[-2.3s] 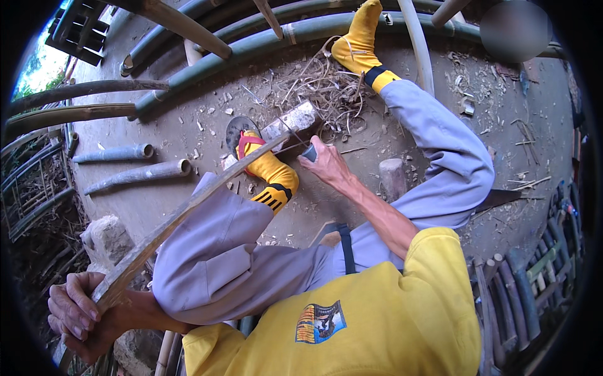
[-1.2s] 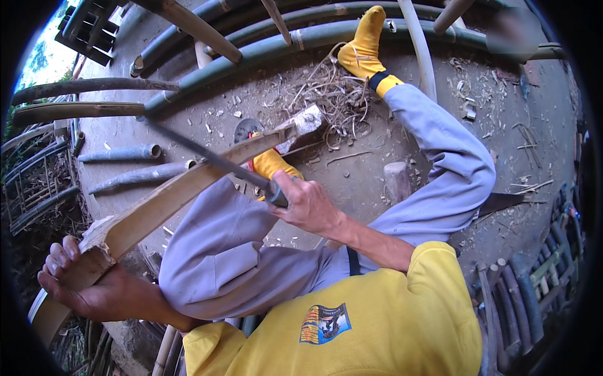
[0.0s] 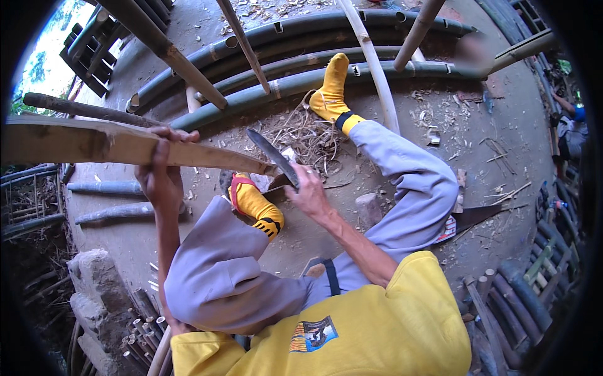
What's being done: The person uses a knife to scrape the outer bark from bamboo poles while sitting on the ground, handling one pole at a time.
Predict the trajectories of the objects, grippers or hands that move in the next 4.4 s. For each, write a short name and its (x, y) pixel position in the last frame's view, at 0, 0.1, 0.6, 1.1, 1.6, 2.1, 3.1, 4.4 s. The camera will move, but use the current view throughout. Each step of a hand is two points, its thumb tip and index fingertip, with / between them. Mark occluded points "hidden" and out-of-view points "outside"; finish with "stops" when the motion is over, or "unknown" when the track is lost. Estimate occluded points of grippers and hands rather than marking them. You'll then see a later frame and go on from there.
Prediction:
long knife with gray handle: (275, 156) (268, 146) (289, 164) (289, 164) (289, 164) (289, 164) (287, 164) (290, 150)
split bamboo strip: (146, 149) (159, 124) (395, 3) outside (480, 51) (394, 10) (141, 162) (185, 197)
left hand: (163, 139)/(167, 120) (167, 114)/(168, 92) (243, 112)/(239, 93) (222, 186)/(220, 179) (226, 193)/(225, 187) (237, 155)/(228, 136) (169, 142)/(164, 137) (195, 183)/(185, 180)
right hand: (289, 188)/(296, 163) (268, 181)/(275, 144) outside outside (393, 18)/(396, 12) (344, 45)/(339, 20) (310, 202)/(318, 184) (299, 191)/(307, 183)

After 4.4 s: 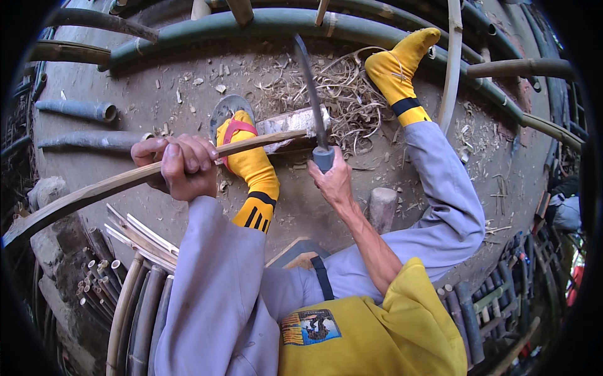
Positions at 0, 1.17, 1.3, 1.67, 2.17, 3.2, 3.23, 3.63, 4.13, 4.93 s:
long knife with gray handle: (315, 105) (300, 109) (306, 114) (305, 105) (298, 109) (293, 120) (294, 120) (313, 109) (300, 110) (296, 111)
split bamboo strip: (155, 171) (157, 176) (155, 170) (155, 160) (153, 173) (150, 164) (143, 154) (159, 176) (160, 193) (161, 206)
left hand: (174, 147)/(157, 139) (188, 159)/(155, 166) (195, 149)/(159, 154) (187, 141)/(157, 146) (188, 145)/(163, 139) (194, 130)/(172, 128) (177, 123)/(159, 124) (166, 172)/(140, 148) (170, 191)/(146, 173) (183, 210)/(160, 187)
right hand: (310, 162)/(322, 154) (306, 166)/(322, 154) (310, 168)/(322, 156) (310, 158)/(323, 149) (304, 161)/(317, 150) (303, 171)/(314, 159) (304, 171)/(315, 159) (320, 168)/(332, 155) (309, 162)/(321, 151) (303, 165)/(316, 153)

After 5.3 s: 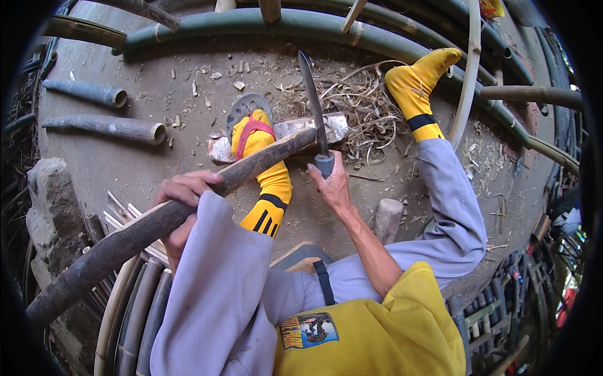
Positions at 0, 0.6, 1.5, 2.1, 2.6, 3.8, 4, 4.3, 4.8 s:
long knife with gray handle: (317, 113) (313, 114) (273, 125) (277, 124) (311, 119) (253, 146) (250, 157) (279, 134) (322, 125)
split bamboo strip: (174, 211) (173, 201) (181, 195) (179, 188) (172, 190) (167, 189) (170, 197) (172, 196) (200, 175)
left hand: (205, 212)/(191, 203) (207, 201)/(174, 181) (208, 183)/(178, 182) (200, 174)/(172, 179) (195, 178)/(167, 180) (200, 181)/(166, 168) (195, 179)/(163, 178) (188, 178)/(164, 181) (191, 175)/(184, 171)
right hand: (312, 167)/(324, 158) (311, 168)/(325, 155) (303, 182)/(317, 162) (306, 179)/(319, 165) (315, 173)/(329, 162) (291, 207)/(301, 186) (289, 206)/(300, 184) (302, 195)/(314, 177) (323, 174)/(335, 166)

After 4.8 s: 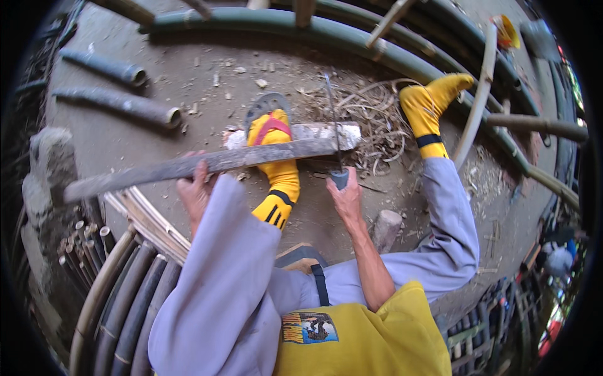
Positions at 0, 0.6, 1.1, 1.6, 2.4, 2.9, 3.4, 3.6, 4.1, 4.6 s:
long knife with gray handle: (335, 132) (338, 129) (366, 150) (303, 221) (240, 223) (299, 174) (290, 195) (256, 208) (301, 162) (316, 146)
split bamboo strip: (212, 163) (221, 167) hidden hidden outside outside outside outside outside hidden
left hand: (204, 161)/(196, 157) (225, 152)/(221, 146) unknown
right hand: (331, 179)/(342, 172) (335, 178)/(347, 170) (346, 214)/(360, 201) (305, 290)/(335, 262) (287, 280)/(313, 269) (297, 241)/(318, 224) (291, 277)/(311, 258) (291, 266)/(312, 252) (297, 229)/(318, 213) (308, 219)/(326, 208)

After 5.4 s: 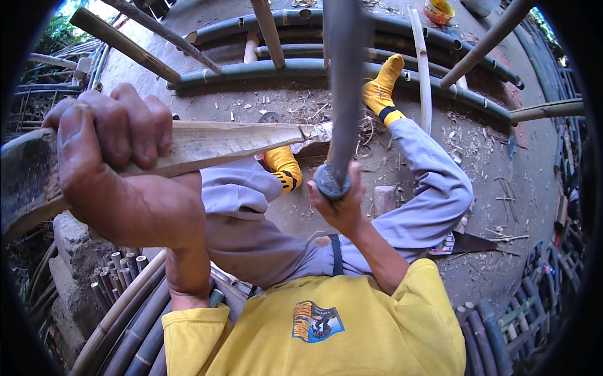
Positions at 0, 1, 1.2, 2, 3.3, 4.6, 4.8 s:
long knife with gray handle: (345, 103) (289, 122) (257, 138) (308, 140) (299, 137) (314, 139) (317, 136)
split bamboo strip: (184, 148) (224, 166) (218, 167) (227, 158) (222, 163) (230, 163) (235, 155)
left hand: (73, 117)/(92, 153) (70, 231)/(81, 235) (67, 242)/(77, 241) (64, 228)/(74, 239) (62, 216)/(80, 237) (31, 238)/(58, 225) (60, 221)/(66, 216)
right hand: (307, 179)/(326, 159) (292, 174)/(308, 162) (291, 180)/(306, 170) (308, 160)/(320, 154) (304, 174)/(318, 169) (314, 162)/(324, 157) (314, 164)/(326, 160)

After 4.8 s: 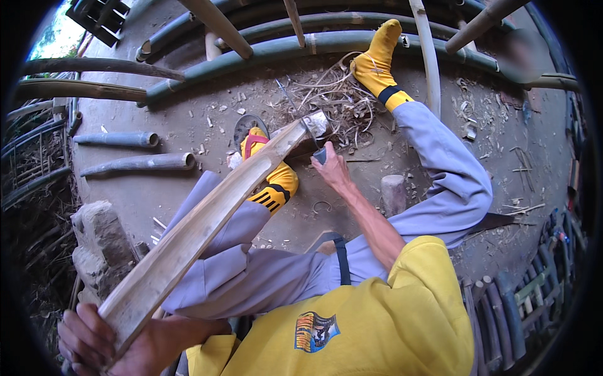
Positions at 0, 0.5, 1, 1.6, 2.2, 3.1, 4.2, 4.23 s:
long knife with gray handle: (306, 127) (220, 191) (262, 156) (251, 155) (261, 176) (244, 169) (211, 223) (211, 217)
split bamboo strip: (198, 226) (145, 306) (155, 322) (172, 264) (191, 284) (188, 246) (196, 251) (197, 250)
right hand: (309, 159)/(321, 152) (272, 246)/(284, 213) (289, 207)/(307, 190) (288, 191)/(302, 176) (289, 226)/(305, 206) (283, 208)/(294, 188) (280, 232)/(291, 210) (278, 235)/(289, 213)

